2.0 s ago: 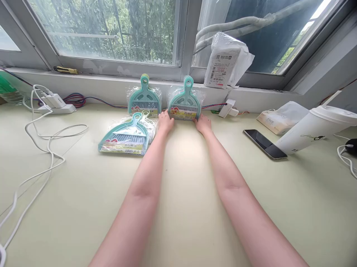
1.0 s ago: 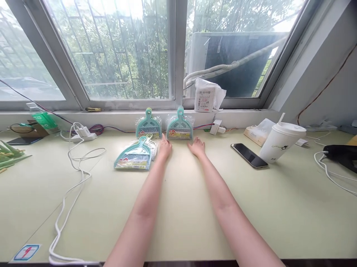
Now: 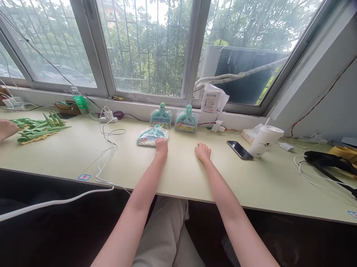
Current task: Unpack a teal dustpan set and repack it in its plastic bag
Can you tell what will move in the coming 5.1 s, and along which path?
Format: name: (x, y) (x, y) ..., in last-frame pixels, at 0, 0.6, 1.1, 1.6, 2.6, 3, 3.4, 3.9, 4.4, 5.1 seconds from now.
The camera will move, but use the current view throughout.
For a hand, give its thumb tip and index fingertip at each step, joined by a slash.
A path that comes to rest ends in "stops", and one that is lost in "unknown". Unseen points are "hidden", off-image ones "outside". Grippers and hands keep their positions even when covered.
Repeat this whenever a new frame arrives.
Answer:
teal dustpan: (152, 136) (176, 143) (187, 146) (186, 143) (192, 140) (190, 141) (189, 141) (186, 143) (179, 136) (187, 136)
small teal brush: (153, 135) (177, 141) (187, 144) (186, 141) (192, 138) (191, 139) (189, 139) (185, 141) (178, 134) (186, 134)
colorful paper label: (148, 141) (171, 147) (191, 154) (185, 152) (190, 148) (189, 149) (187, 150) (185, 151) (179, 144) (190, 144)
clear plastic bag: (152, 137) (176, 143) (187, 147) (186, 144) (192, 141) (190, 142) (189, 142) (186, 144) (179, 138) (187, 137)
bagged white dustpan set: (165, 133) (165, 133) (165, 133) (165, 133) (159, 135) stops
left hand: (164, 143)/(166, 141) (187, 152)/(192, 148) (191, 146)/(194, 143) (179, 139)/(179, 140) (169, 143)/(169, 141) (173, 134)/(175, 135) (180, 138)/(179, 138) (181, 140)/(180, 143) (174, 135)/(173, 137) (179, 139)/(179, 140)
right hand: (197, 147)/(198, 144) (192, 142)/(189, 147) (197, 144)/(196, 143) (199, 139)/(197, 136) (202, 139)/(204, 138) (201, 139)/(202, 138) (199, 139)/(201, 139) (197, 140)/(198, 138) (185, 143)/(184, 147) (193, 140)/(197, 141)

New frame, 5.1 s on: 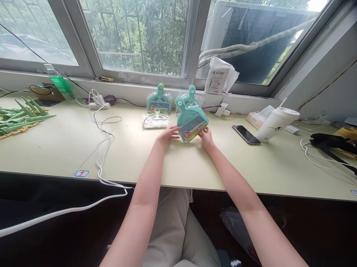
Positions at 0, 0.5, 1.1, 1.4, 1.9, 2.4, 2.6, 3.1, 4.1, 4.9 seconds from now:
teal dustpan: (191, 122) (190, 126) (187, 131) (187, 131) (198, 127) (189, 126) (181, 124) (190, 134) (187, 135) (186, 138)
small teal brush: (190, 120) (189, 125) (186, 130) (186, 130) (196, 125) (188, 125) (180, 123) (188, 133) (215, 125) (216, 141)
colorful paper label: (195, 131) (198, 134) (198, 134) (198, 134) (209, 131) (210, 130) (223, 124) (243, 134) stops
clear plastic bag: (191, 123) (191, 128) (185, 132) (183, 131) (146, 119) (151, 123) stops
right hand: (198, 126)/(201, 127) (198, 126)/(201, 125) (197, 128)/(198, 127) (199, 127)/(200, 127) (208, 127)/(209, 128) (203, 126)/(201, 126) (219, 122)/(212, 124) (210, 122)/(205, 124) (216, 117)/(212, 122) (213, 134)/(213, 132)

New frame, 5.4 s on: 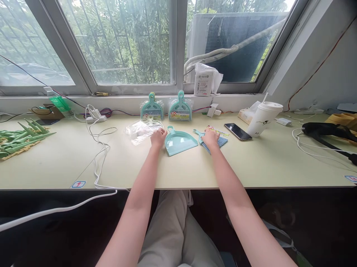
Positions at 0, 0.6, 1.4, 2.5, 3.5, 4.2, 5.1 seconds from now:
teal dustpan: (179, 142) (182, 142) (193, 141) (193, 141) (188, 134) (166, 127) (179, 129)
small teal brush: (209, 140) (198, 142) (194, 140) (195, 140) (187, 132) (165, 126) (178, 128)
colorful paper label: (221, 133) (221, 133) (221, 133) (221, 133) (221, 133) (197, 135) (198, 123)
left hand: (166, 131)/(165, 133) (172, 137)/(172, 140) (175, 140)/(181, 137) (177, 139)/(181, 140) (182, 134)/(184, 132) (159, 129)/(160, 129) (174, 129)/(172, 127)
right hand: (205, 137)/(205, 132) (195, 135)/(194, 129) (187, 140)/(186, 136) (188, 141)/(187, 137) (191, 127)/(189, 127) (197, 132)/(197, 132) (198, 123)/(196, 122)

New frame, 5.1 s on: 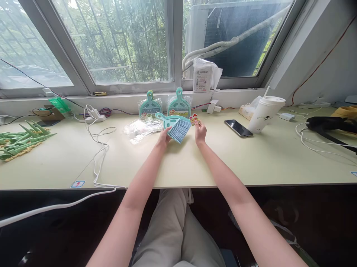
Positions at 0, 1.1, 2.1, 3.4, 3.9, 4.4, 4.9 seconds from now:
colorful paper label: (195, 120) (181, 129) (183, 128) (188, 129) stops
clear plastic bag: (139, 131) (139, 131) (139, 131) (149, 128) (150, 127) (156, 123) (169, 117)
left hand: (172, 127)/(170, 125) (173, 131)/(171, 123) (172, 126)/(174, 124) (163, 134)/(159, 128) (159, 135)/(161, 129) (161, 134)/(164, 124) (167, 135)/(176, 124)
right hand: (197, 120)/(195, 119) (179, 132)/(174, 127) (185, 129)/(187, 126) stops

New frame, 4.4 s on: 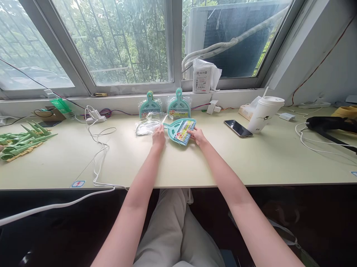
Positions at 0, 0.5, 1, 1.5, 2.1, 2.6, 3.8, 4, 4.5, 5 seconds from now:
teal dustpan: (180, 130) (181, 129) (181, 127) (181, 124) (176, 127) (182, 124) (180, 122) (180, 121) (177, 125) (185, 123)
small teal brush: (179, 129) (180, 127) (180, 125) (180, 123) (174, 126) (181, 122) (179, 121) (179, 120) (176, 124) (183, 122)
colorful paper label: (185, 131) (185, 129) (185, 128) (186, 126) (181, 130) (187, 125) (186, 125) (187, 124) (183, 127) (191, 124)
clear plastic bag: (155, 123) (169, 118) (166, 117) (166, 115) (162, 115) (163, 116) (171, 116) (174, 116) (169, 119) (153, 120)
left hand: (160, 135)/(164, 125) (167, 135)/(175, 125) (168, 126)/(163, 114) (166, 122)/(168, 121) (159, 124)/(163, 122) (162, 125)/(162, 120) (174, 126)/(179, 126) (177, 126)/(182, 127) (166, 123)/(167, 120) (148, 122)/(149, 116)
right hand: (186, 131)/(188, 128) (187, 130)/(188, 126) (185, 128)/(187, 125) (187, 126)/(189, 123) (183, 129)/(184, 125) (189, 126)/(191, 123) (186, 125)/(191, 123) (186, 124)/(192, 123) (184, 126)/(189, 124) (192, 124)/(197, 122)

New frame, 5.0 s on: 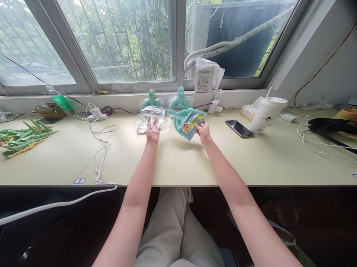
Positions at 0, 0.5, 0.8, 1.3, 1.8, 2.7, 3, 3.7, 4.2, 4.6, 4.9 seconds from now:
teal dustpan: (186, 122) (184, 127) (184, 127) (180, 127) (178, 127) (181, 121) (184, 118) (184, 118) (183, 119) (186, 118) (186, 119)
small teal brush: (185, 121) (183, 126) (183, 126) (179, 125) (177, 125) (180, 119) (183, 117) (183, 117) (182, 118) (185, 116) (185, 117)
colorful paper label: (192, 123) (191, 128) (190, 128) (185, 128) (184, 128) (187, 123) (190, 123) (189, 122) (187, 124) (190, 122) (190, 124)
clear plastic bag: (155, 119) (151, 118) (156, 117) (167, 119) (170, 116) (176, 115) (182, 114) (183, 117) (182, 118) (185, 117) (186, 119)
left hand: (150, 121)/(151, 115) (149, 121)/(151, 115) (156, 122)/(157, 117) (167, 125)/(168, 121) (168, 124)/(168, 123) (175, 125)/(179, 124) (180, 124)/(183, 123) (184, 128)/(187, 125) (175, 122)/(177, 119) (184, 127)/(183, 124) (185, 129)/(183, 126)
right hand: (193, 124)/(199, 122) (192, 128)/(195, 124) (191, 128)/(194, 124) (186, 128)/(187, 125) (186, 128)/(186, 125) (186, 124)/(189, 123) (190, 122)/(192, 122) (190, 123)/(192, 121) (188, 123)/(191, 122) (192, 123)/(193, 119) (192, 125)/(194, 122)

